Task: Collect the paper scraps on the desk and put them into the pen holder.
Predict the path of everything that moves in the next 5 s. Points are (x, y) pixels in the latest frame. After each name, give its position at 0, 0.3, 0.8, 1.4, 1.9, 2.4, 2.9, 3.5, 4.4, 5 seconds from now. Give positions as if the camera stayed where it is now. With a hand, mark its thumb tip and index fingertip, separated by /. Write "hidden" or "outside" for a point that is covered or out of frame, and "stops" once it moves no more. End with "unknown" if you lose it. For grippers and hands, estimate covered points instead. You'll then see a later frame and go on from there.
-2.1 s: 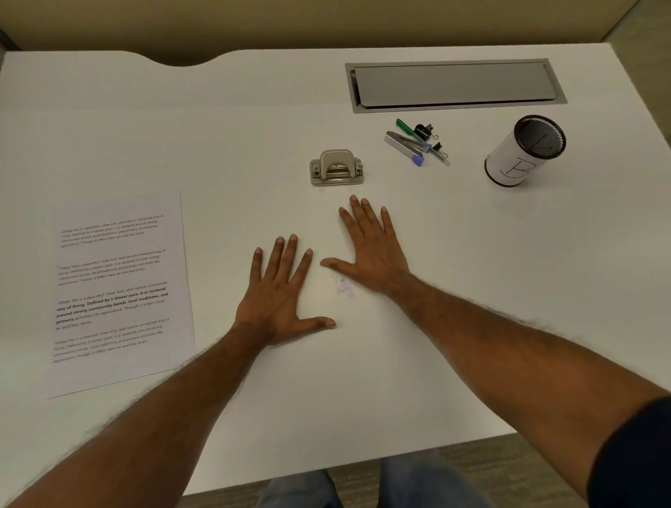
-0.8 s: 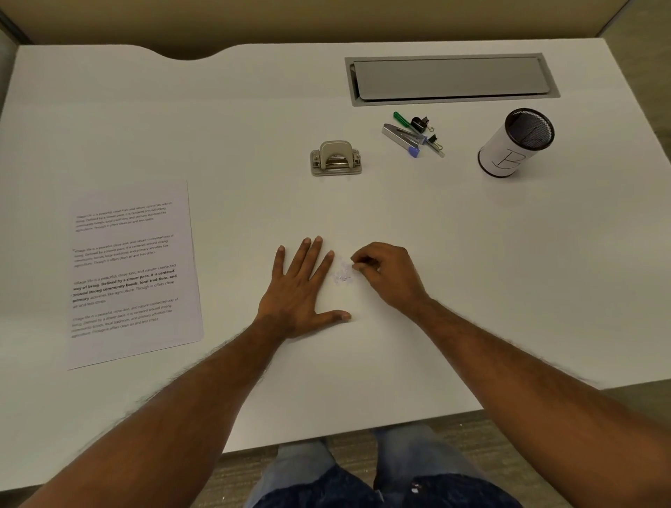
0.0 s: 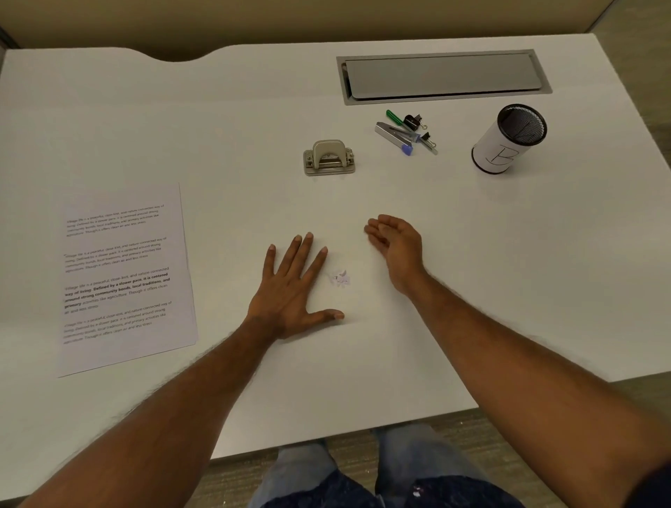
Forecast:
bunch of small white paper scraps: (340, 279) (340, 279) (340, 279) (333, 275) (333, 275) (331, 277) (329, 279) (334, 274) (355, 268) (356, 268)
left hand: (341, 310)/(322, 247) (338, 306)/(311, 245) (344, 314)/(324, 252) (335, 310)/(310, 246) (335, 307)/(308, 244) (340, 308)/(312, 246) (340, 310)/(314, 246) (337, 304)/(309, 247) (338, 275)/(335, 272) (335, 272)/(332, 278)
right hand: (379, 230)/(376, 222) (353, 245)/(341, 245) (355, 297)/(353, 274) (363, 266)/(359, 251) (358, 261)/(349, 251) (332, 287)/(323, 264) (344, 290)/(334, 282) (348, 272)/(335, 272) (356, 270)/(356, 260) (357, 269)/(357, 259)

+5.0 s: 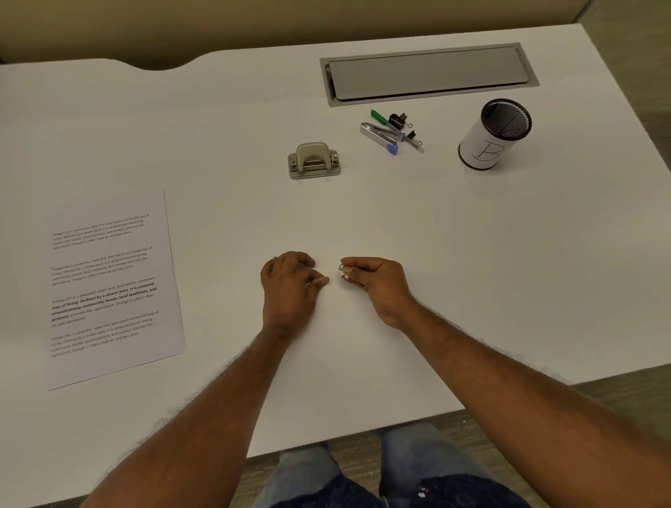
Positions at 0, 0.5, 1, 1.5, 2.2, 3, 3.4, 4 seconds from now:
bunch of small white paper scraps: (342, 270) (351, 261) (418, 210) (518, 115) (502, 132) stops
left hand: (322, 276)/(320, 281) (327, 253)/(332, 253) (398, 205)/(405, 200) (507, 110)/(511, 108) (495, 104)/(509, 104) (501, 108)/(506, 106) (519, 91)/(508, 101) (539, 29)/(527, 81)
right hand: (343, 271)/(342, 262) (354, 262)/(352, 252) (424, 213)/(425, 201) (523, 120)/(521, 111) (533, 110)/(517, 103) (531, 112)/(517, 108) (532, 97)/(526, 98) (538, 95)/(528, 93)

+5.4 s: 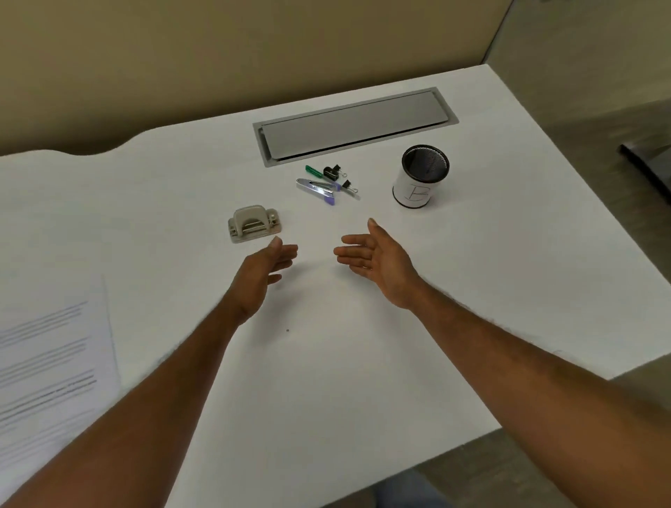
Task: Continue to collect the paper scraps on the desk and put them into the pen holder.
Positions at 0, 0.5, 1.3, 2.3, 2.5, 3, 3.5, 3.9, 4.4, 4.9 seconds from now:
tiny dark paper scrap: (287, 330) (287, 330) (287, 330) (287, 330) (287, 330) (276, 345) hidden hidden hidden hidden
left hand: (277, 238)/(300, 248) (279, 360)/(267, 302) (275, 411)/(246, 333) (263, 372)/(255, 338) (262, 354)/(261, 341) (261, 347)/(263, 344) (260, 347)/(263, 350) (236, 325)/(240, 325) (324, 243)/(326, 244) (408, 164)/(407, 175)
right hand: (368, 224)/(341, 243) (309, 318)/(308, 281) (283, 377)/(285, 329) (282, 358)/(286, 335) (275, 351)/(276, 339) (271, 349)/(270, 346) (276, 342)/(276, 343) (282, 327)/(280, 333) (338, 258)/(334, 261) (425, 170)/(421, 184)

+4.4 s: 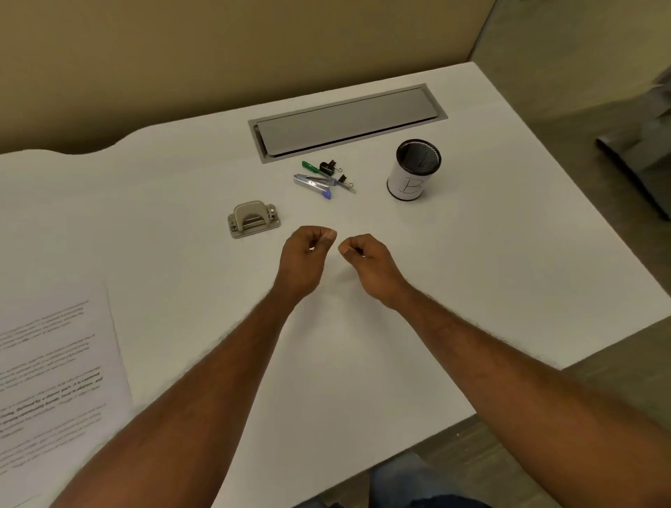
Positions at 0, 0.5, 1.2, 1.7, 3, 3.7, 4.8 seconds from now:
left hand: (329, 232)/(330, 234) (407, 156)/(405, 166) (414, 144)/(419, 142) (409, 142)/(429, 144) (271, 323)/(256, 276) (253, 338)/(249, 329) (243, 332)/(238, 330)
right hand: (342, 246)/(339, 250) (423, 162)/(419, 175) (442, 153)/(427, 152) (447, 152)/(431, 149) (312, 303)/(308, 266) (275, 342)/(278, 332) (295, 306)/(298, 314)

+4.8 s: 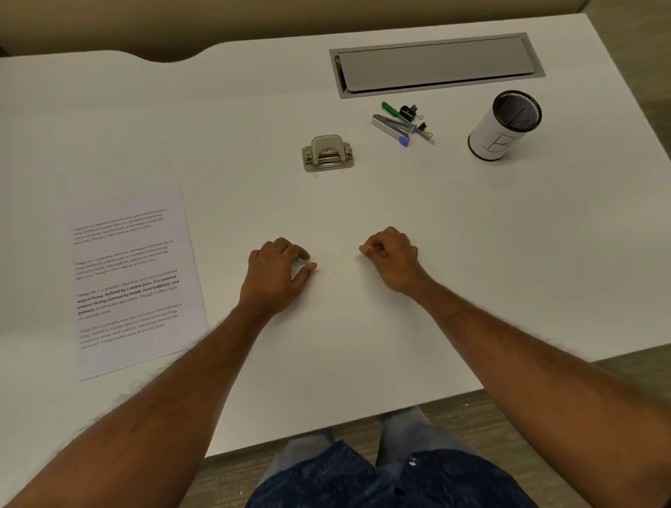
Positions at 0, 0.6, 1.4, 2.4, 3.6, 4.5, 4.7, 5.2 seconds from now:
left hand: (309, 263)/(304, 260) (360, 227)/(353, 220) (456, 149)/(447, 141) (364, 227)/(347, 189) (304, 263)/(288, 237) (343, 244)/(327, 221) (373, 221)/(358, 195) (458, 147)/(443, 115)
right hand: (363, 247)/(365, 255) (451, 170)/(456, 180) (529, 95)/(527, 98) (396, 214)/(402, 178) (333, 270)/(336, 274) (386, 232)/(385, 239) (415, 204)/(414, 212) (529, 98)/(522, 108)

